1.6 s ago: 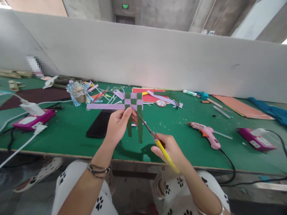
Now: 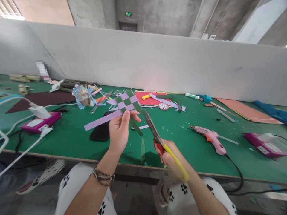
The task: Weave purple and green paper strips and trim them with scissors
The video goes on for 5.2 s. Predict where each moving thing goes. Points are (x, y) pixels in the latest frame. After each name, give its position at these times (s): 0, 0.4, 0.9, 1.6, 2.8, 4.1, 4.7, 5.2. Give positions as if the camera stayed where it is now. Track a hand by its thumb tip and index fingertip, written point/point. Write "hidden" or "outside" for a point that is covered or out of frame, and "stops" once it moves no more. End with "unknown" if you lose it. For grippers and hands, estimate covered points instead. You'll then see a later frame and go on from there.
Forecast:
purple and green woven paper piece: (126, 102) (128, 102) (127, 101) (129, 101) (128, 101) (132, 104) (133, 105) (140, 106)
scissors with yellow and red handles: (159, 141) (160, 142) (160, 142) (160, 142) (162, 139) (164, 133) (165, 133) (165, 136)
green paper strip offcut: (137, 128) (137, 126) (137, 126) (138, 127) (136, 126) (137, 129) (148, 127) (144, 132)
wide purple paper strip offcut: (95, 124) (95, 124) (95, 124) (96, 123) (99, 120) (98, 124) (101, 128) (108, 120)
left hand: (127, 110)/(137, 115) (130, 110)/(138, 116) (128, 109)/(137, 114) (129, 110)/(139, 116) (130, 108)/(137, 113) (134, 110)/(135, 117) (137, 110)/(133, 114) (141, 112)/(136, 119)
right hand: (161, 153)/(162, 155) (165, 154)/(164, 155) (163, 154)/(164, 155) (164, 152)/(165, 155) (161, 143)/(167, 156) (159, 141)/(164, 145) stops

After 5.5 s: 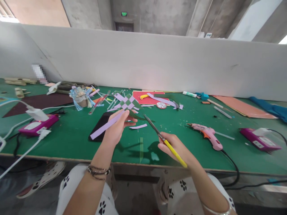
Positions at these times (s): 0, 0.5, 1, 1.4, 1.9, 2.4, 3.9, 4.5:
purple and green woven paper piece: (128, 104) (131, 103) (131, 103) (135, 104) (134, 104) (133, 104) (136, 107) (155, 122)
scissors with yellow and red handles: (162, 139) (160, 143) (160, 143) (161, 143) (161, 144) (162, 145) (165, 134) (173, 124)
green paper strip offcut: (139, 131) (134, 131) (139, 128) (142, 130) (142, 130) (142, 130) hidden (120, 114)
wide purple paper strip offcut: (100, 131) (95, 134) (99, 138) (105, 139) (105, 139) (100, 132) (108, 127) (130, 115)
left hand: (132, 110)/(132, 114) (132, 113)/(126, 113) (132, 112)/(128, 111) (135, 113)/(131, 113) (135, 112)/(131, 111) (132, 112)/(130, 113) (135, 114)/(133, 113) (150, 124)/(154, 136)
right hand: (155, 144)/(165, 147) (152, 151)/(165, 149) (154, 152)/(166, 151) (156, 151)/(168, 152) (156, 151)/(169, 153) (156, 151)/(170, 154) (160, 139)/(173, 145) (161, 130)/(165, 137)

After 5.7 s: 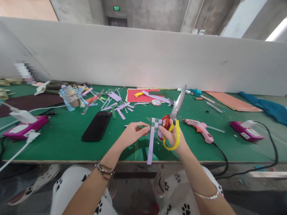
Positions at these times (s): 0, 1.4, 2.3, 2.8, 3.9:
purple and green woven paper piece: (157, 125) (122, 101) (116, 104) (116, 105) (120, 104)
scissors with yellow and red handles: (173, 118) (155, 134) (162, 130) (159, 132) (154, 134)
wide purple paper strip offcut: (151, 152) (149, 118) (139, 125) (142, 125) (148, 118)
left hand: (150, 129)/(151, 131) (126, 109)/(123, 110) (118, 112)/(115, 113) (118, 112)/(115, 114) (122, 112)/(119, 114)
right hand: (157, 127)/(164, 127) (151, 144)/(160, 143) (165, 142)/(167, 141) (166, 144)/(167, 144) (162, 145)/(162, 147)

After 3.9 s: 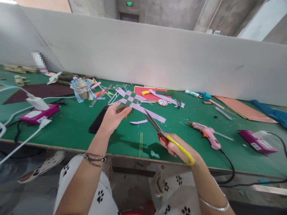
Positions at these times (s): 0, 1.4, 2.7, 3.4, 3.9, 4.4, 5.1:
purple and green woven paper piece: (130, 100) (132, 102) (134, 104) (136, 106) (133, 104) (133, 108) (140, 117)
scissors with yellow and red handles: (162, 134) (163, 133) (164, 133) (163, 131) (168, 127) (164, 126) (164, 126)
wide purple paper strip offcut: (157, 117) (160, 122) (161, 121) (158, 119) (144, 128) stops
left hand: (132, 108)/(129, 110) (135, 108)/(134, 110) (135, 108)/(132, 115) (136, 110)/(134, 114) (131, 107)/(129, 114) (129, 109)/(127, 115) (135, 117)/(135, 122)
right hand: (171, 145)/(169, 148) (172, 147)/(169, 147) (171, 141)/(172, 148) (166, 134)/(171, 145) (164, 130)/(175, 139) (166, 131)/(170, 131) (144, 121)/(143, 118)

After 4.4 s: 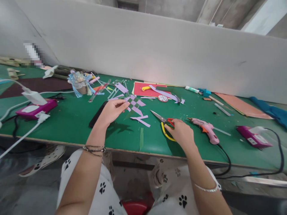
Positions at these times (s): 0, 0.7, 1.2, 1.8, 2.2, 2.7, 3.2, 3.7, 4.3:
purple and green woven paper piece: (134, 103) (141, 112) (141, 112) (127, 99) (126, 98) (128, 100) (135, 106) (137, 132) (141, 124)
green paper strip offcut: (141, 139) (141, 139) (141, 139) (141, 140) (139, 135) (140, 127) (142, 118) (143, 107) (143, 107)
wide purple paper strip offcut: (144, 123) (144, 123) (144, 123) (142, 123) (141, 122) hidden hidden hidden (138, 107)
thin purple paper strip: (139, 118) (139, 118) (139, 118) (139, 118) (138, 118) (140, 114) (143, 109) (145, 104) (145, 104)
left hand: (130, 104)/(128, 110) (137, 112)/(136, 117) (142, 114)/(134, 117) (123, 99)/(121, 102) (121, 99)/(119, 101) (124, 100)/(121, 103) (138, 106)/(135, 101) (139, 108)/(139, 104) (142, 119)/(142, 119)
right hand: (167, 126)/(171, 126) (145, 116)/(144, 113) (142, 111)/(140, 109) (142, 135)/(141, 126) (135, 145)/(134, 127) (134, 116)/(130, 111) (135, 120)/(133, 109) (141, 118)/(141, 115) (142, 131)/(136, 119)

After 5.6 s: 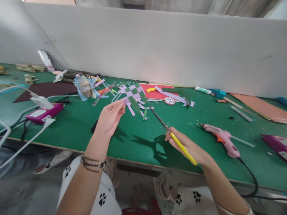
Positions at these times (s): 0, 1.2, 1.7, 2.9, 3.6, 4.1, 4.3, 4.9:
purple and green woven paper piece: (134, 93) (139, 95) (139, 97) (136, 102) (135, 103) (134, 104) (134, 104) (139, 106)
scissors with yellow and red handles: (169, 131) (167, 135) (167, 135) (166, 139) (168, 139) stops
left hand: (127, 100)/(124, 107) (131, 105)/(133, 102) (131, 106)/(134, 103) (135, 111)/(136, 109) (131, 110)/(128, 114) (130, 111)/(128, 115) (130, 112)/(129, 115) (133, 115)/(133, 118)
right hand: (165, 139)/(170, 142) (172, 146)/(173, 149) (171, 147)/(176, 149) (164, 152)/(177, 150) (167, 151)/(177, 150) (168, 152)/(178, 151) (168, 151)/(179, 150) (166, 155)/(179, 152)

